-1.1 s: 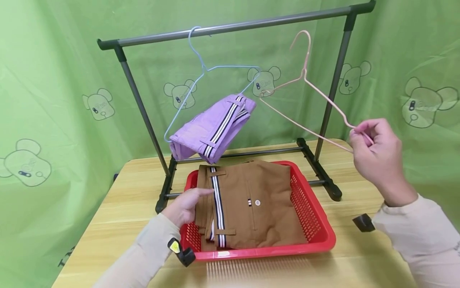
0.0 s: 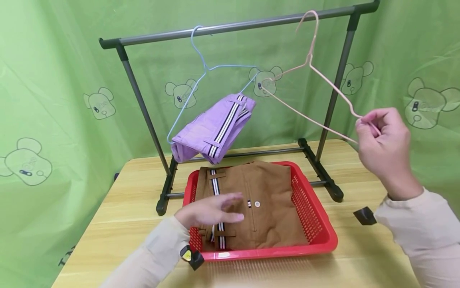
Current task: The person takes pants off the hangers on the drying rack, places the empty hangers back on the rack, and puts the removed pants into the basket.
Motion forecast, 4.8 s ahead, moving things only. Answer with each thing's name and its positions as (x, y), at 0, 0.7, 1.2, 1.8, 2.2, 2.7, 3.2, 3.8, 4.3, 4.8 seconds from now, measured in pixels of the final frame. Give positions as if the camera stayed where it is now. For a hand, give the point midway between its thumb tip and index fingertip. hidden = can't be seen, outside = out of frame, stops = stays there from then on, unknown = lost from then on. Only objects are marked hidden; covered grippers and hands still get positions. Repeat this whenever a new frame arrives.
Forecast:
pink wire hanger: (312, 86) (311, 72) (308, 71) (306, 80) (308, 81) (306, 81) (305, 83) stops
left hand: (255, 203) (271, 216) (267, 219) (266, 218) (264, 207) (253, 192) (233, 164) (207, 138) (192, 117) (192, 108)
right hand: (371, 121) (365, 107) (361, 103) (355, 108) (353, 112) (350, 119) (355, 130) (353, 144) (344, 159) (332, 171)

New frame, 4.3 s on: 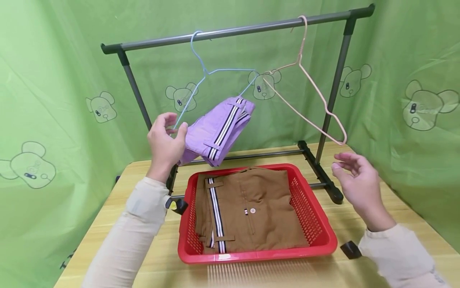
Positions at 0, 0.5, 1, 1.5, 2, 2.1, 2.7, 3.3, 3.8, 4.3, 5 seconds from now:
left hand: (193, 120) (193, 111) (196, 111) (198, 114) (199, 119) (200, 120) (199, 118) (196, 116) (196, 113) (194, 112) (192, 112)
right hand: (343, 160) (332, 172) (323, 183) (318, 188) stops

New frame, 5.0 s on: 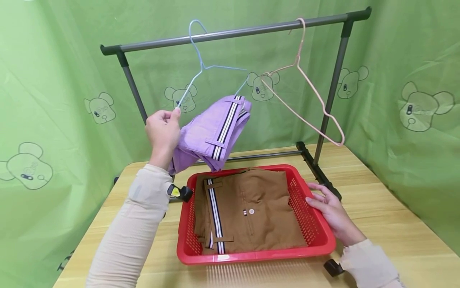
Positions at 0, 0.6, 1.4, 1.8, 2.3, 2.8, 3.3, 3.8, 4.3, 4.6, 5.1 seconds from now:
blue wire hanger: (206, 86) (205, 83) (214, 89) (213, 92) (213, 99) (216, 103) (217, 106) (220, 103) (223, 103) (225, 104) (226, 106)
purple folded pants: (212, 134) (212, 132) (218, 140) (216, 143) (216, 148) (218, 151) (221, 152) (225, 150) (227, 150) stops
left hand: (191, 112) (189, 112) (194, 118) (193, 122) (195, 127) (199, 130) (201, 132) (205, 132) (208, 132) stops
right hand: (316, 189) (316, 190) (318, 188) (325, 183) (328, 170) (321, 162) (302, 157) (278, 155) (263, 148) (258, 144) (250, 141)

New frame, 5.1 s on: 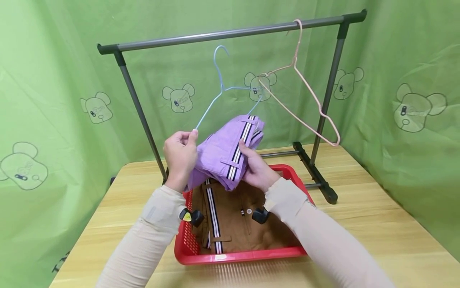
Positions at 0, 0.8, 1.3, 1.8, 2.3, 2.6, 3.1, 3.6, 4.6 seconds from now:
blue wire hanger: (224, 106) (226, 109) (228, 110) (231, 114) (229, 115) (229, 115) (226, 116) (224, 119) (218, 119)
purple folded pants: (226, 153) (227, 152) (227, 149) (227, 150) (228, 148) (228, 146) (231, 144) (232, 142) (233, 139)
left hand: (209, 133) (208, 136) (209, 138) (210, 142) (209, 142) (208, 143) (205, 143) (202, 145) (196, 145)
right hand: (248, 141) (244, 142) (245, 138) (245, 137) (245, 136) (246, 134) (250, 131) stops

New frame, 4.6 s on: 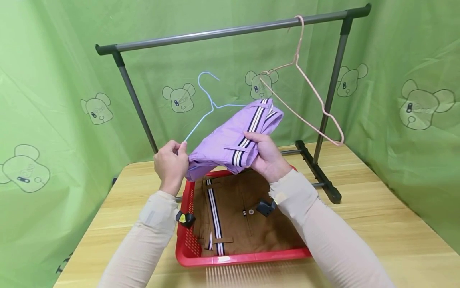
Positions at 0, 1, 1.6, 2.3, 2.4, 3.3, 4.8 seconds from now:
blue wire hanger: (218, 119) (214, 119) (208, 124) (205, 121) (204, 121) (197, 120) (197, 120)
purple folded pants: (234, 139) (240, 133) (240, 137) (230, 151) (229, 154) (218, 171) (217, 186)
left hand: (197, 145) (194, 146) (192, 149) (188, 147) (188, 146) (179, 144) (180, 144)
right hand: (254, 130) (261, 124) (265, 120) (255, 134) (253, 135) (242, 151) (238, 172)

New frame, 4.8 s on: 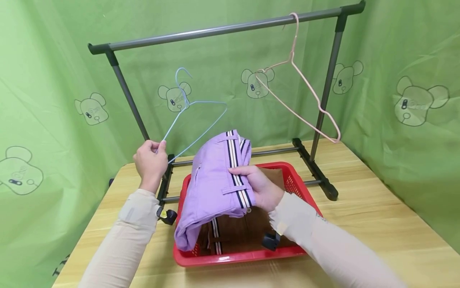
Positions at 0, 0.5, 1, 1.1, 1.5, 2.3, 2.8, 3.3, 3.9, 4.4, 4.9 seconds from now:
blue wire hanger: (193, 119) (193, 120) (193, 120) (193, 120) (194, 120) (194, 120) (192, 121) (193, 121) (192, 111) (185, 105) (183, 98)
purple folded pants: (213, 186) (224, 194) (228, 197) (232, 198) (237, 203) (245, 206) (246, 206) (247, 207) (242, 209) stops
left hand: (176, 143) (177, 143) (177, 143) (177, 143) (178, 143) (178, 144) (176, 144) (178, 144) (173, 137) (166, 134) (166, 129)
right hand: (234, 171) (246, 180) (253, 181) (256, 183) (265, 190) (278, 197) (281, 197) (290, 177) (244, 185) (235, 192) (235, 196)

